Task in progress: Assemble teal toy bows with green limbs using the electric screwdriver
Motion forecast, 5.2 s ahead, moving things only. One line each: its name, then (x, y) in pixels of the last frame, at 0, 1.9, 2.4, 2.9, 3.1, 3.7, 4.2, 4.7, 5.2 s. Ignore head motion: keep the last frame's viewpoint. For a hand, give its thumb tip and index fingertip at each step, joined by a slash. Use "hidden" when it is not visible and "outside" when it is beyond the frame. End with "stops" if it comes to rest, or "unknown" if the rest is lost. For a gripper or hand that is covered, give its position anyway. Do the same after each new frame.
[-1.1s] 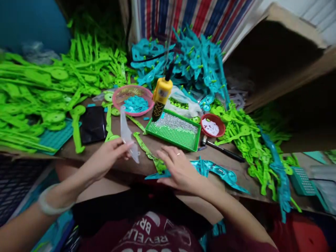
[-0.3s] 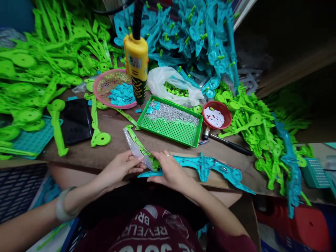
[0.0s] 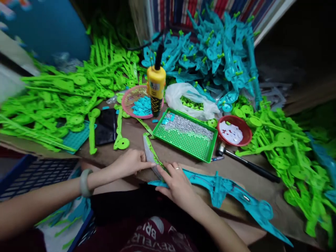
green limb cover with round end: hidden hidden (168, 169) (151, 152) (152, 154) (155, 154) (153, 155) (148, 155) (143, 156)
left hand: (154, 160)/(146, 161) (146, 156)/(161, 148) (153, 198)/(154, 179) (152, 185)/(159, 177) (151, 185)/(156, 173) (152, 184)/(159, 172) (147, 185)/(157, 175) (156, 192)/(159, 172) (158, 193)/(162, 173)

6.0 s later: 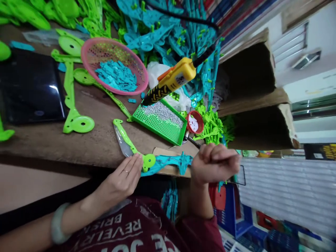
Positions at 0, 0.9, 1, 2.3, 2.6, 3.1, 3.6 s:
green limb cover with round end: (131, 145) (148, 159) (148, 159) (148, 159) (141, 152) (137, 147) (141, 155)
yellow electric screwdriver: (171, 82) (210, 109) (209, 110) (160, 51) (160, 51) (160, 51) (177, 82)
left hand: (137, 174)/(144, 162) (170, 142)/(175, 135) (172, 142)/(176, 136) (136, 111)/(134, 112) (131, 147)/(135, 148) (151, 180)/(156, 172) (162, 141)/(163, 136)
right hand: (229, 144)/(212, 153) (197, 111)/(201, 104) (193, 113)/(197, 106) unknown

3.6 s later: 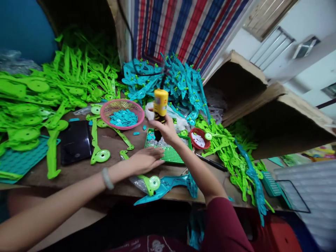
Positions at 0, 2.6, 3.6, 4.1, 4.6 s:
green limb cover with round end: (144, 179) (130, 166) (133, 171) (132, 167) (134, 172)
yellow electric screwdriver: (160, 111) (157, 196) (170, 129) (145, 151) (168, 148)
left hand: (162, 162)/(163, 157) (140, 189)/(150, 180) (149, 199)/(155, 182) (148, 196)/(153, 185) (149, 201)/(155, 186)
right hand: (149, 121)/(152, 113) (134, 206)/(137, 198) (155, 133)/(160, 127) (128, 162)/(135, 147) (137, 154)/(139, 146)

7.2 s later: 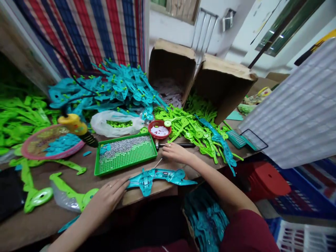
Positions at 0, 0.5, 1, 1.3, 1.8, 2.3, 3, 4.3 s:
left hand: (121, 190)/(130, 183) (119, 167)/(126, 161) (123, 171)/(127, 173) (121, 168)/(125, 170) (103, 156)/(102, 156) (78, 145)/(74, 143) (121, 190)/(130, 176) (147, 184)/(151, 175)
right hand: (166, 154)/(166, 156) (169, 118)/(168, 122) (138, 131)/(138, 131) (133, 127)/(134, 125) (165, 114)/(167, 111) (170, 166)/(168, 163) (204, 162)/(196, 156) unknown

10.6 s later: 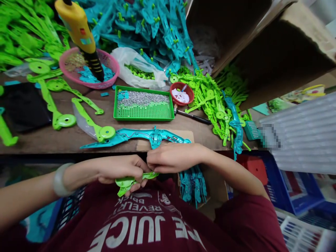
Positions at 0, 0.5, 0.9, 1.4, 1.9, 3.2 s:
green limb half with hooked tip: (133, 182) (133, 184) (134, 183) (159, 159) (160, 160) (158, 161)
left hand: (140, 182)/(143, 187) (141, 184)/(142, 189) (160, 175)/(149, 180) (166, 158)/(157, 169) (168, 160)/(160, 168) (168, 165)/(159, 169)
right hand: (153, 171)/(154, 173) (153, 173)/(154, 176) (153, 167)/(152, 168) (162, 154)/(160, 148) (166, 153)/(165, 154) (164, 159)/(165, 159)

